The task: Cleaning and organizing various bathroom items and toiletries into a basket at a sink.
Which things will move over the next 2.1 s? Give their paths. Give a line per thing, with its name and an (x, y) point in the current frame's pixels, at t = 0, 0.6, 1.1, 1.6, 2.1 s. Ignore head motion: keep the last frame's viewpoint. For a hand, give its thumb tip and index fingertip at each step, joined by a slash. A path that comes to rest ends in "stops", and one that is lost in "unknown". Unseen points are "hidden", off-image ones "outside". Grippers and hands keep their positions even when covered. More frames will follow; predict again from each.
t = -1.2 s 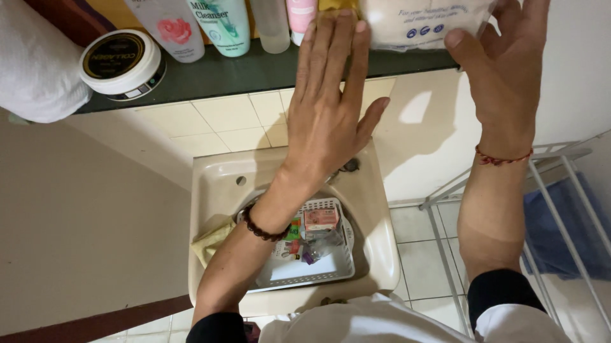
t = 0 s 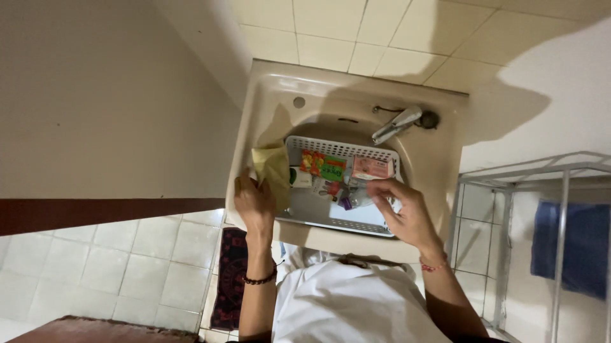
yellow cloth: (272, 173) (281, 161) (270, 113) stops
left hand: (263, 181)/(248, 168) (260, 161)/(262, 144) (254, 122)/(250, 104) (275, 178)/(269, 146) (279, 183)/(278, 146)
right hand: (373, 197)/(369, 185) (288, 169)/(294, 149) (283, 129)/(291, 107) (374, 195)/(387, 177) (387, 196)/(397, 186)

